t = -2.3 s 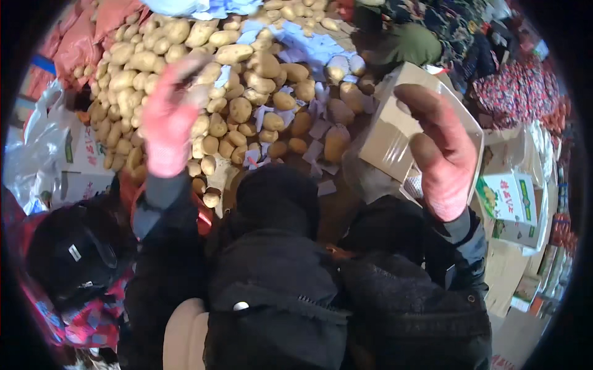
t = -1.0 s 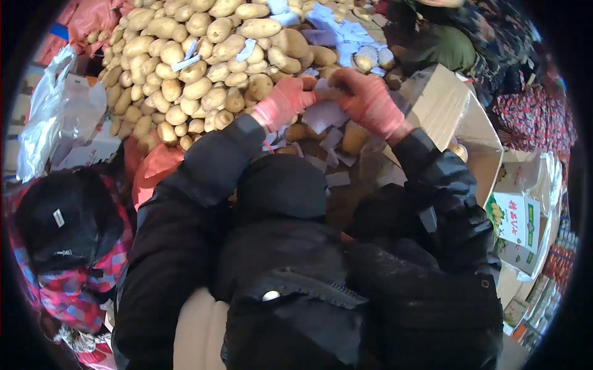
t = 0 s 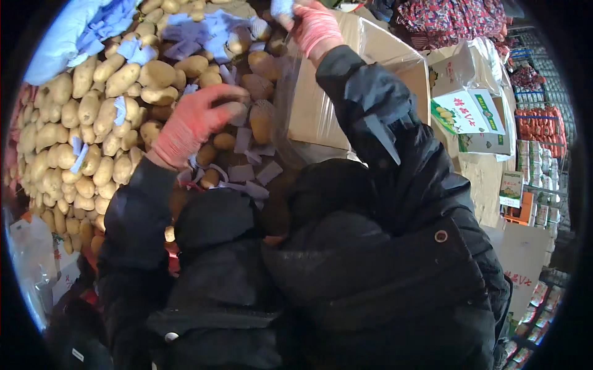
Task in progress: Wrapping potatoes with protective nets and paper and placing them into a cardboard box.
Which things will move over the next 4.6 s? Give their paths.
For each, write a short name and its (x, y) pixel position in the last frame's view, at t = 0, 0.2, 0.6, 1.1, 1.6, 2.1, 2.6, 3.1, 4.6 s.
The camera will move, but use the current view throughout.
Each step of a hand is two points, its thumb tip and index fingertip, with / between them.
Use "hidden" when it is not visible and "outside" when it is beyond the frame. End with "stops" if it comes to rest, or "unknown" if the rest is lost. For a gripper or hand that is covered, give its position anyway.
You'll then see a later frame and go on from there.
lavender foam net sleeve: (282, 8) outside outside (324, 0) (219, 98) (227, 98) (117, 97) (155, 146) (409, 116)
oval potato: hidden hidden hidden hidden hidden hidden (159, 113) (212, 145) (411, 118)
left hand: (242, 112)/(245, 101) (399, 173)/(410, 149) (433, 193)/(417, 159) (388, 195)/(385, 167) (216, 104)/(223, 106) (205, 129)/(200, 118) (119, 120)/(157, 110) (153, 156)/(134, 151) (153, 162)/(148, 161)
right hand: (299, 10)/(296, 4) outside outside (344, 10)/(341, 1) (225, 88)/(212, 72) (240, 100)/(226, 72) (166, 134)/(140, 92) (202, 140)/(178, 70) (416, 123)/(419, 113)

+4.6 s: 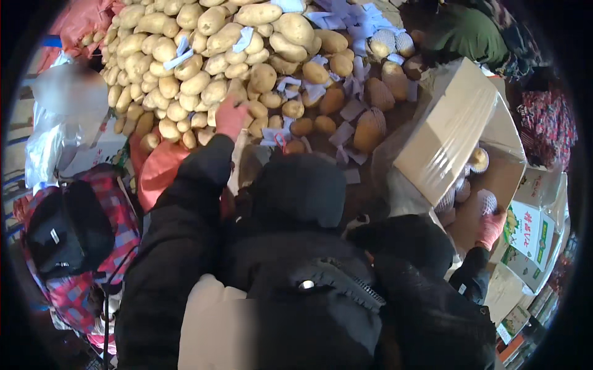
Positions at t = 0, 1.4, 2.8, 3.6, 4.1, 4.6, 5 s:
lavender foam net sleeve: hidden (284, 101) (497, 156) (448, 139) (429, 174) (403, 152) (424, 150)
large yellow potato: (188, 68) (187, 68) (446, 170) (505, 205) (486, 203) (469, 181) (450, 174)
left hand: (247, 105)/(242, 100) (202, 71)/(178, 69) (413, 87)/(415, 102) (431, 135)/(433, 83) (500, 171)/(504, 120) (426, 83)/(444, 76) (356, 90)/(388, 90)
right hand: (489, 211)/(496, 204) (294, 102)/(279, 76) (411, 184)/(473, 147) (512, 217)/(485, 131) (506, 209)/(468, 128) (501, 182)/(455, 119) (472, 178)/(447, 123)

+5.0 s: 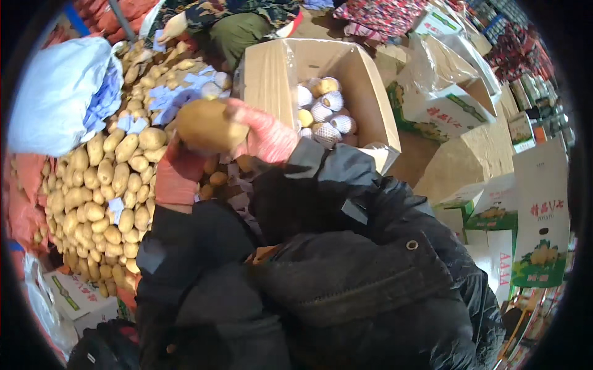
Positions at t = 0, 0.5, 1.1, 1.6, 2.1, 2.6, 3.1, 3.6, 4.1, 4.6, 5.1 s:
lavender foam net sleeve: (212, 131) (227, 117) hidden hidden hidden hidden hidden hidden hidden hidden hidden
large yellow potato: (211, 126) (222, 117) hidden hidden hidden hidden hidden hidden hidden hidden hidden
lavender foam net sleeve: hidden hidden hidden hidden (247, 192) (195, 169) (189, 176) (197, 169) (196, 117) (225, 115) (270, 113)
large round potato: (152, 139) (152, 139) (152, 139) (152, 139) (152, 139) (152, 139) (152, 139) (152, 139) (162, 133) (199, 104) (274, 111)
left hand: (172, 143)/(188, 127) (224, 145)/(219, 135) (177, 155)/(176, 147) (178, 198)/(175, 194) (245, 186)/(247, 180) (188, 165)/(192, 163) (179, 172)/(182, 166) (184, 164)/(187, 157) (162, 139)/(157, 127) (178, 120)/(205, 113) (263, 145)/(259, 124)
right hand: (232, 111)/(214, 107) (227, 132)/(239, 90) (309, 87)/(311, 76) (313, 63)/(311, 59) (237, 125)/(233, 123) (199, 157)/(192, 154) (188, 170)/(181, 165) (189, 163)/(185, 156) (201, 129)/(193, 122) (223, 97)/(205, 94) (275, 103)/(273, 94)

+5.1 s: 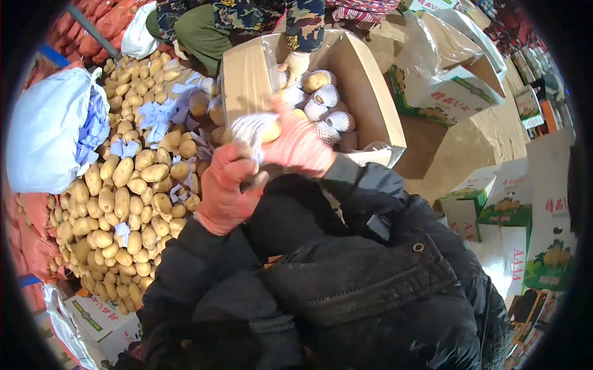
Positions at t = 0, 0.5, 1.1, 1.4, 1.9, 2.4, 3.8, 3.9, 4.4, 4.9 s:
lavender foam net sleeve: hidden hidden (187, 174) (185, 204) (200, 182) (162, 149) (219, 133) (218, 134) (226, 140) (318, 85)
blemished yellow potato: (162, 198) (162, 198) (162, 198) (162, 198) (166, 197) (169, 180) (233, 157) (234, 158) (232, 153) (316, 88)
left hand: (247, 171)/(237, 152) (171, 208)/(167, 204) (184, 185)/(165, 166) (182, 202)/(169, 181) (168, 195)/(162, 204) (165, 183)/(170, 176) (196, 146)/(218, 134) (198, 148)/(218, 135) (205, 163)/(204, 146) (160, 209)/(154, 197)
right hand: (258, 119)/(257, 106) (318, 116)/(312, 99) (188, 160)/(173, 150) (183, 194)/(173, 192) (203, 174)/(186, 168) (179, 181)/(162, 161) (247, 175)/(233, 112) (249, 178)/(233, 114) (243, 158)/(233, 142) (326, 98)/(330, 71)

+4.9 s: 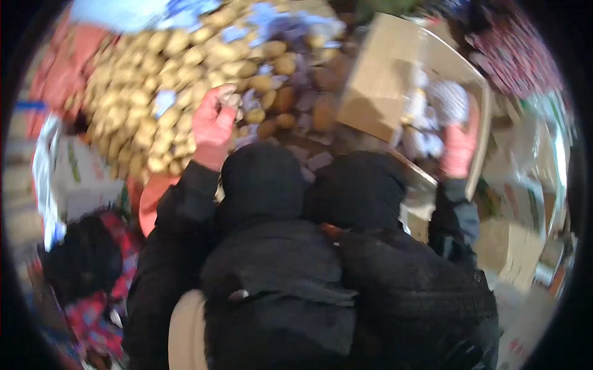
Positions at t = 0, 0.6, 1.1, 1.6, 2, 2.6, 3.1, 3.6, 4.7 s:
lavender foam net sleeve: hidden hidden (257, 96) (254, 123) (266, 106) (290, 91) (320, 74) (412, 73) hidden
large oval potato: (170, 118) (170, 118) (170, 118) (170, 118) (172, 118) (220, 47) (351, 100) (411, 72) hidden
left hand: (233, 105)/(233, 90) (243, 120)/(235, 116) (250, 95)/(256, 91) (246, 116)/(250, 113) (183, 121)/(171, 110) (194, 84)/(226, 72) (307, 84)/(306, 69) (335, 109)/(343, 90) (227, 108)/(232, 96)
right hand: (448, 118)/(462, 99) (432, 115)/(434, 106) (260, 88)/(254, 72) (258, 118)/(246, 106) (270, 100)/(257, 88) (245, 50)/(250, 20) (347, 107)/(361, 68) (420, 83)/(423, 63) (253, 85)/(247, 66)

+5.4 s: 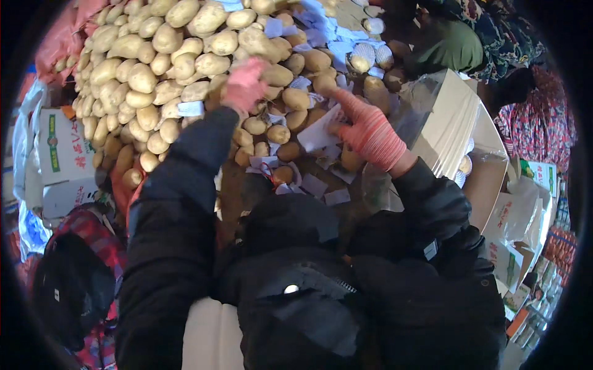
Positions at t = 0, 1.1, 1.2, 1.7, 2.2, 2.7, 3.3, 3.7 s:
lavender foam net sleeve: (321, 131) hidden hidden (467, 207) hidden hidden hidden hidden
long potato: (274, 74) (352, 108) (345, 108) (457, 195) hidden hidden hidden hidden
lavender foam net sleeve: hidden hidden hidden hidden hidden hidden (302, 166) (306, 179)
left hand: (267, 80)/(268, 67) (340, 135)/(362, 123) (320, 126)/(344, 115) (339, 166)/(341, 152) (257, 153)/(253, 146) (261, 155)/(256, 151) (290, 159)/(300, 149) (256, 155)/(258, 148)
right hand: (332, 129)/(324, 93) (430, 167)/(387, 112) (427, 170)/(388, 115) (457, 224)/(482, 199) (434, 219)/(430, 210) (453, 161)/(452, 149) (315, 161)/(308, 147) (315, 165)/(302, 146)

